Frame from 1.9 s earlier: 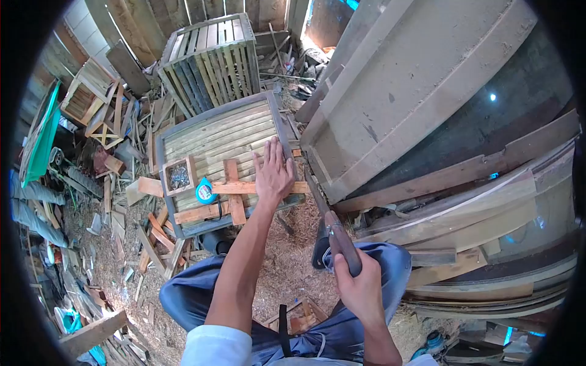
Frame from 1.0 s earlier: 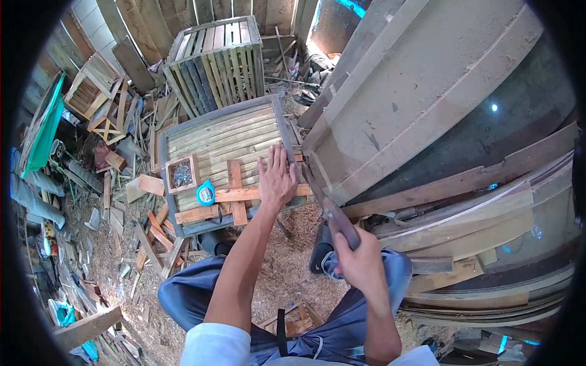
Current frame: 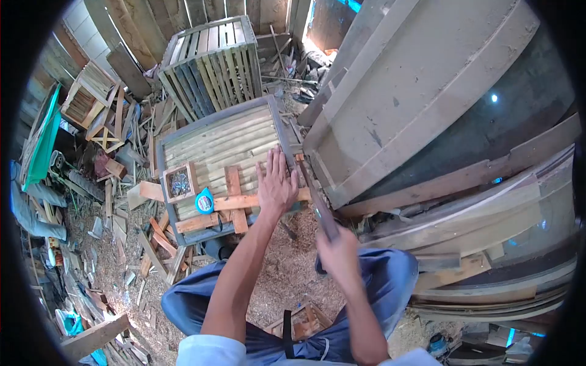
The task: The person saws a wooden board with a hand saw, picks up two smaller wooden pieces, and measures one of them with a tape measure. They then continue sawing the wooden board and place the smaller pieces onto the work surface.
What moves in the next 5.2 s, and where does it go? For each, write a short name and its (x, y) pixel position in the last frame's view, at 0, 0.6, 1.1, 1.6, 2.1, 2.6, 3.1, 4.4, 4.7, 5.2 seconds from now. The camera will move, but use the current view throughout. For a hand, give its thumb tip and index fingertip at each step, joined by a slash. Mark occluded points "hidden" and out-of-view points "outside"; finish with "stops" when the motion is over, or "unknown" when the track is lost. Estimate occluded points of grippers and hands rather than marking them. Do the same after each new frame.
hand saw with brown handle: (318, 201) (328, 212) (317, 192) (315, 189) (327, 208) (316, 194) (317, 190) (315, 194) (325, 208) (335, 190)
right hand: (321, 234)/(322, 236) (345, 259)/(346, 259) (315, 237)/(316, 234) (319, 221)/(323, 224) (341, 249)/(344, 249) (318, 236)/(321, 235) (326, 219)/(330, 223) (324, 231)/(325, 229) (327, 231)/(332, 235) (350, 222)/(353, 223)

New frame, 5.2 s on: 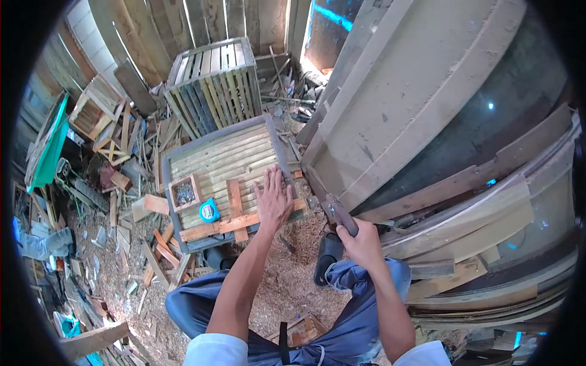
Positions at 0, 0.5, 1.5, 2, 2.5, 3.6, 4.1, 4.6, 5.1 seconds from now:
hand saw with brown handle: (326, 199) (331, 188) (255, 170) stops
long wooden slat: (255, 218) (252, 222) (217, 234) (231, 228) (218, 192) (253, 213) (250, 216) (252, 204) (209, 251)
left hand: (289, 187)/(277, 171) (303, 214)/(306, 197) (190, 201)/(188, 192) (191, 195)/(190, 180) (193, 189)/(200, 176) (267, 208)/(271, 191) (275, 223)/(273, 193) (263, 214)/(251, 189) (204, 204)/(197, 203)
right hand: (339, 227)/(343, 230) (353, 206)/(351, 212) (269, 214)/(274, 207) (236, 236)/(237, 227) (227, 221)/(235, 205) (287, 204)/(285, 204) (283, 208)/(291, 212) (272, 192)/(271, 197) (239, 210)/(246, 204)

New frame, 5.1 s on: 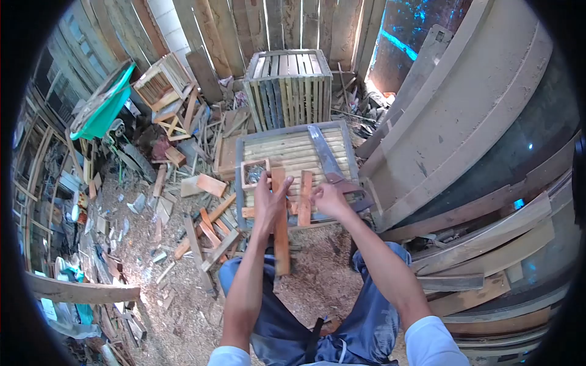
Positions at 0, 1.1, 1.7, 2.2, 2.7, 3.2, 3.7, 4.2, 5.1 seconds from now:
long wooden slat: (281, 222) (281, 215) (285, 211) (288, 210) (287, 210) (263, 207) (257, 209) (278, 206) (250, 204)
short wooden slat: (305, 198) (296, 201) (282, 198) (281, 202) (271, 206) (296, 201) (280, 206) (270, 268) (270, 268)
left hand: (290, 178)/(280, 177) (270, 190)/(273, 185) (271, 180)/(270, 176) (275, 182)/(273, 177) (275, 183)/(272, 175) (254, 181)/(253, 177) (236, 185)/(238, 182) (258, 175)/(260, 172) (243, 191)/(242, 188)
right hand: (310, 196)/(316, 193) (306, 207)/(308, 194) (296, 206)/(299, 190) (299, 206)/(302, 191) (299, 206)/(302, 190) (308, 195)/(313, 188) (306, 195)/(310, 187) (290, 216)/(287, 213) (265, 206)/(271, 186)

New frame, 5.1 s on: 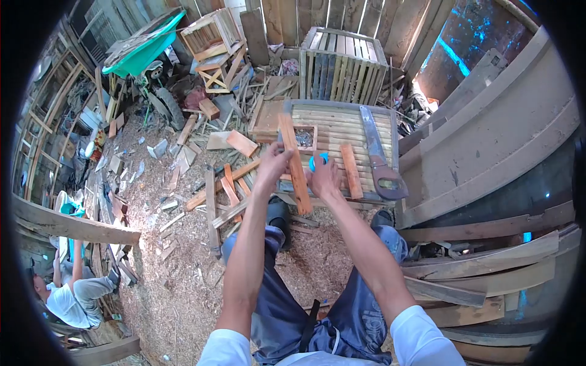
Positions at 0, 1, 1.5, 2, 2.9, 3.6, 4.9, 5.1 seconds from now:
long wooden slat: (295, 165) (337, 190) (314, 164) (334, 163) (348, 161) (347, 160) (343, 153) (341, 150)
blue and pink tape measure: (318, 162) (367, 189) (378, 182) (378, 186) (364, 187) (370, 180) (372, 182) (374, 183)
left hand: (293, 149)/(290, 147) (358, 178)/(353, 179) (328, 149)/(328, 154) (334, 150)/(340, 151) (352, 164)/(354, 151) (357, 162)/(358, 151) (361, 169)/(358, 168) (356, 163)/(355, 162)
right hand: (306, 172)/(317, 153) (357, 187)/(371, 173) (371, 179)/(370, 173) (377, 173)/(374, 175) (360, 174)/(360, 175) (363, 173)/(365, 171) (365, 172)/(369, 167) (368, 176)/(371, 170)

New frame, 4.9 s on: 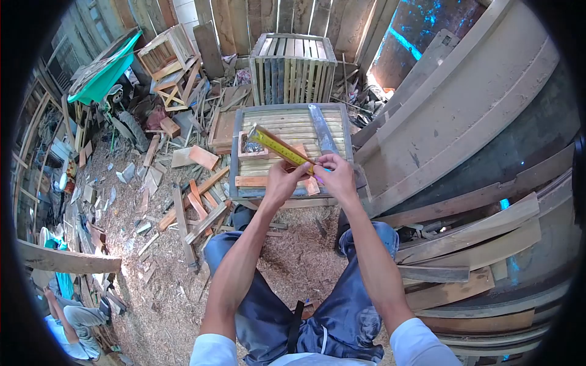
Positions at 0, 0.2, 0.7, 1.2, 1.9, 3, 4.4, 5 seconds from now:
long wooden slat: (289, 151) (287, 148) (288, 141) (289, 134) (292, 129) (296, 122) stops
right hand: (314, 167)/(319, 161) (318, 170)/(320, 164) (320, 164)/(323, 165) (318, 164)/(323, 164) (314, 162)/(318, 163) (316, 161)/(318, 161) (317, 159)/(318, 157) (319, 155)/(317, 156)

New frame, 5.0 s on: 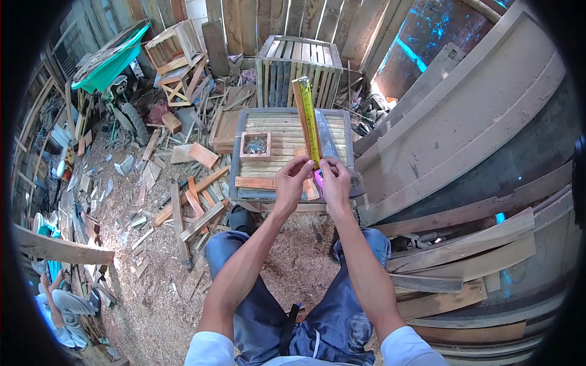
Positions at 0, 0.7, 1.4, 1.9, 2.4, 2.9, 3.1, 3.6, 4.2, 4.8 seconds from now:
hand saw with brown handle: (329, 146) (329, 146) (329, 146) (329, 146) (329, 146) (331, 154) (333, 158) (396, 154) (371, 191) (352, 211)
long wooden slat: (305, 124) (306, 124) (298, 124) (249, 129) (251, 157) (308, 153) (316, 158) (329, 175) (338, 189) (342, 189)
blue and pink tape measure: (319, 178) (320, 177) (313, 178) (306, 176) (265, 166) stops
left hand: (310, 162)/(310, 158) (311, 164)/(312, 157) (303, 161)/(304, 158) (251, 155)/(254, 153) (246, 176)/(249, 177) (288, 174)/(291, 171) (294, 177)/(297, 173) (304, 184)/(305, 184) (325, 183)/(323, 178) (324, 183)/(319, 178)
right hand: (322, 161)/(320, 161) (321, 163)/(323, 162) (314, 163)/(317, 164) (320, 160)/(307, 172) (268, 167)/(274, 159) (330, 188)/(339, 176) (327, 188)/(337, 179) (394, 180)/(389, 190) (368, 216)/(360, 227) (337, 236)/(333, 242)

